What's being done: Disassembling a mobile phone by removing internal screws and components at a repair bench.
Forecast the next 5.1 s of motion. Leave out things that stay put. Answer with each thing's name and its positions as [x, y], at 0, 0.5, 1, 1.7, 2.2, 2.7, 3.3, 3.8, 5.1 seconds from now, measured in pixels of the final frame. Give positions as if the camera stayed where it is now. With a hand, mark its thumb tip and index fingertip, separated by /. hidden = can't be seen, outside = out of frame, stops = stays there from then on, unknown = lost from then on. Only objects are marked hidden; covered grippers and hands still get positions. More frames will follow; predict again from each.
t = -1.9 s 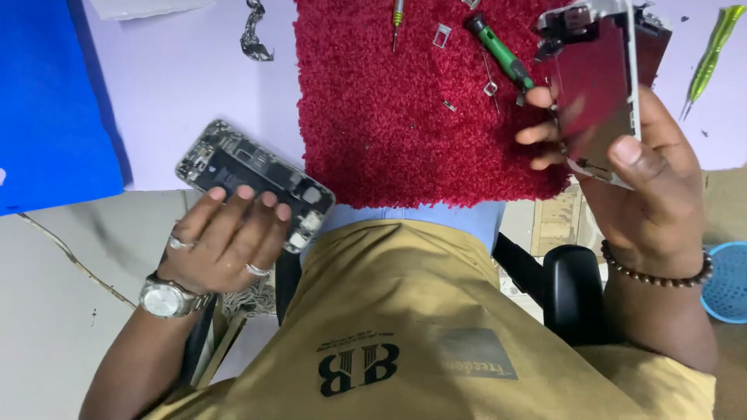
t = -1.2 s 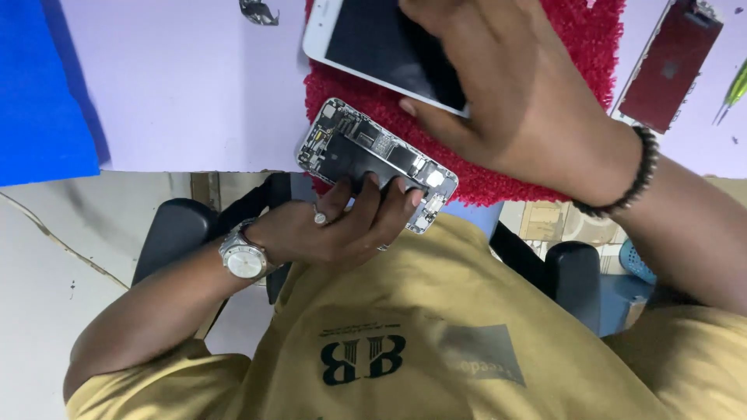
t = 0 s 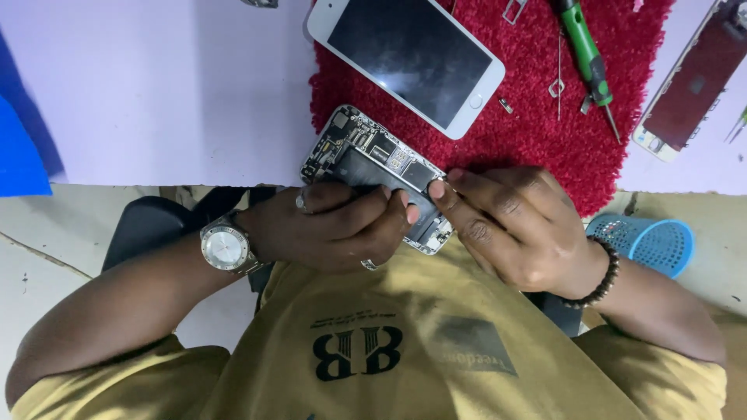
green and black screwdriver: [587, 57] [587, 57] [587, 57] [646, 4] [642, 26] stops
small metal cover plate: [586, 105] [586, 105] [586, 105] [586, 105] [549, 129] [510, 155] [435, 186] [428, 197] hidden
left hand: [404, 216]/[405, 212] [395, 220]/[399, 214] [394, 223]/[401, 206] [378, 224]/[410, 212] [398, 214]/[421, 206] [417, 244]/[419, 210] [418, 248]/[418, 209] [422, 181]/[434, 176] [386, 194]/[405, 175]
right hand: [453, 219]/[438, 189] [445, 207]/[428, 186] [453, 224]/[440, 201] [652, 21]/[671, 60] [582, 118]/[594, 92] [524, 161]/[533, 140] [448, 186]/[442, 178] [449, 197]/[470, 148] [488, 190]/[467, 180]

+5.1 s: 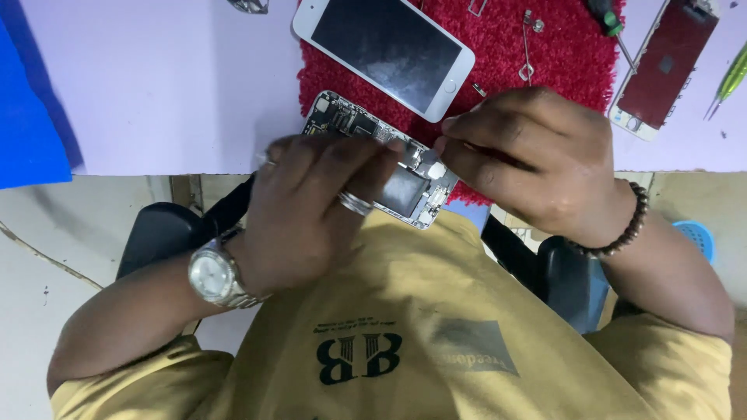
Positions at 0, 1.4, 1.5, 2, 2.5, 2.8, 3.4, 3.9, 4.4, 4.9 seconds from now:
green and black screwdriver: [608, 16] [608, 16] [608, 16] [608, 16] [608, 16] [608, 16] [643, 23] [679, 30] [670, 61] [659, 66]
left hand: [375, 172]/[390, 153] [381, 176]/[400, 162] [387, 172]/[394, 165] [378, 180]/[395, 170] [378, 178]/[383, 176] [376, 178]/[398, 156] [382, 186]/[404, 157] [374, 175]/[406, 153] [393, 201]/[410, 155] [392, 186]/[412, 151]
right hand: [462, 155]/[445, 152] [437, 168]/[424, 157] [440, 164]/[421, 154] [434, 163]/[426, 156] [445, 162]/[424, 164] [474, 154]/[461, 141] unknown

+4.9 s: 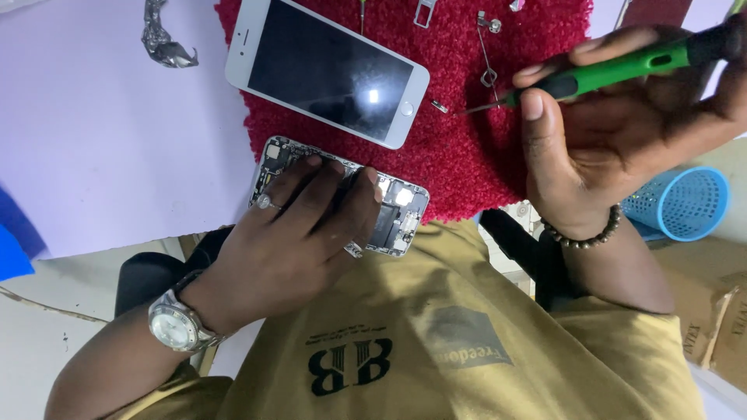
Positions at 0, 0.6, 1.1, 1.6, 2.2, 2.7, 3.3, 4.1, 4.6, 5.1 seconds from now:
green and black screwdriver: [621, 69] [616, 71] [541, 105] [520, 109] [527, 130] [523, 138] [528, 127] [502, 123] [453, 201] [407, 191]
left hand: [358, 225]/[373, 186] [362, 231]/[373, 188] [370, 211]/[378, 189] [387, 195]/[372, 199] [365, 182]/[354, 211] [374, 185]/[358, 207] [396, 243]/[374, 199] [389, 229]/[366, 200] [392, 238]/[365, 201] [342, 221]/[359, 201]
right hand: [559, 73]/[711, 51] [539, 85]/[712, 59] [494, 126]/[639, 117] [476, 129]/[626, 117] [464, 132]/[616, 119] [452, 134]/[603, 120] [467, 136]/[622, 112] [442, 137]/[577, 102] [488, 226]/[445, 153] [381, 231]/[401, 168]

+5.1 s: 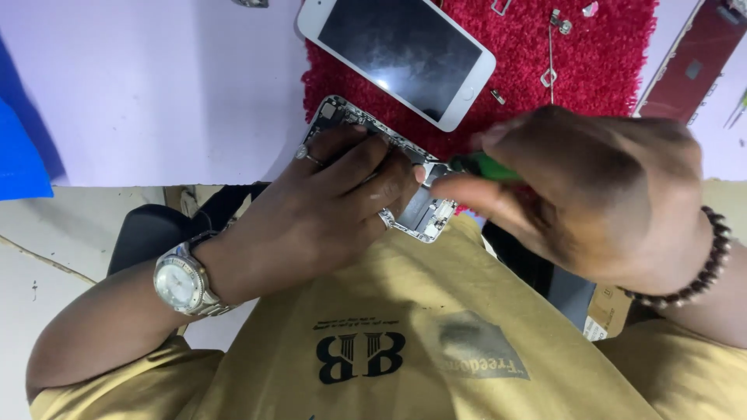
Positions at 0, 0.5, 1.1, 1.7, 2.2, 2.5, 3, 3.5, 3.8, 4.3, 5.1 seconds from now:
green and black screwdriver: [493, 167] [500, 160] [617, 146] [498, 163] [488, 156] [509, 147] [634, 108] [642, 91] [639, 93] [617, 126] [598, 136]
left hand: [389, 196]/[412, 178] [385, 183]/[414, 171] [397, 182]/[411, 171] [400, 189]/[397, 175] [401, 190]/[393, 179] [407, 182]/[405, 172] [400, 176]/[423, 167] [397, 167]/[424, 168] [402, 168]/[426, 167] [403, 183]/[425, 169] [417, 178]/[413, 169]
right hand: [446, 207]/[474, 147] [443, 197]/[460, 147] [533, 158]/[498, 113] [440, 188]/[461, 144] [426, 184]/[453, 141] [460, 156]/[472, 123] [663, 82]/[680, 46] [652, 95]/[696, 67] [651, 99]/[686, 70] [632, 129]/[622, 117] [593, 138]/[724, 94]

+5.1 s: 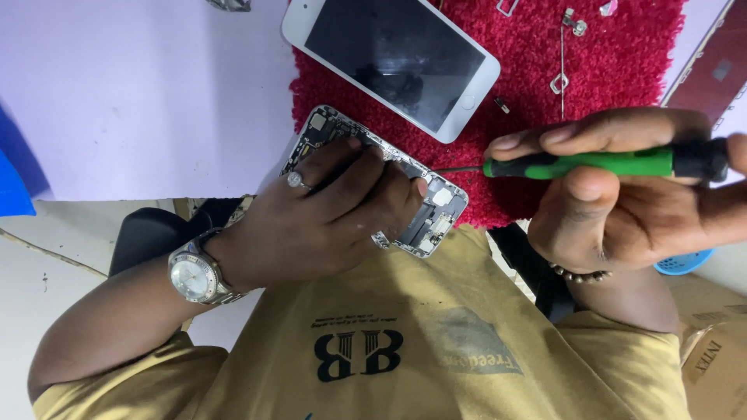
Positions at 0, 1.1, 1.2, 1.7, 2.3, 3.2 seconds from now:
green and black screwdriver: [601, 165] [662, 127] [690, 77] [694, 68] [641, 103] outside
left hand: [409, 197]/[405, 188] [414, 192]/[408, 186] [400, 191]/[418, 186] stops
right hand: [597, 162]/[743, 135] [739, 118]/[692, 99] outside/[731, 52] outside [607, 98]/[662, 27] outside

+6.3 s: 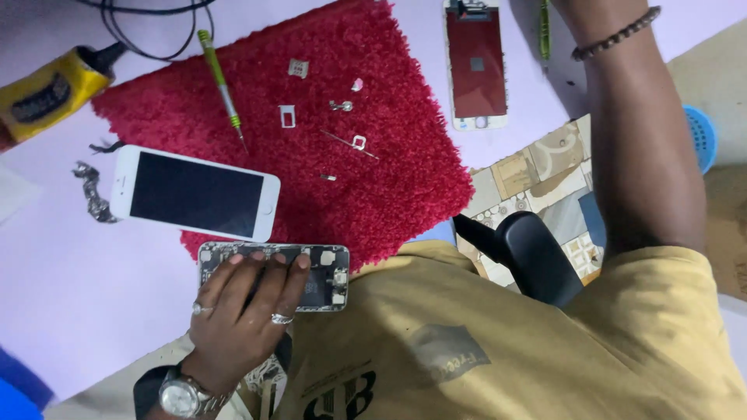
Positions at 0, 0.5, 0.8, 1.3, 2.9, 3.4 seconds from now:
green and black screwdriver: hidden hidden [394, 169] [494, 172] hidden hidden
left hand: [286, 280]/[303, 262] [285, 282]/[300, 258] [289, 275]/[299, 256] [292, 274]/[302, 255] [289, 265]/[290, 253] [289, 265]/[291, 251]

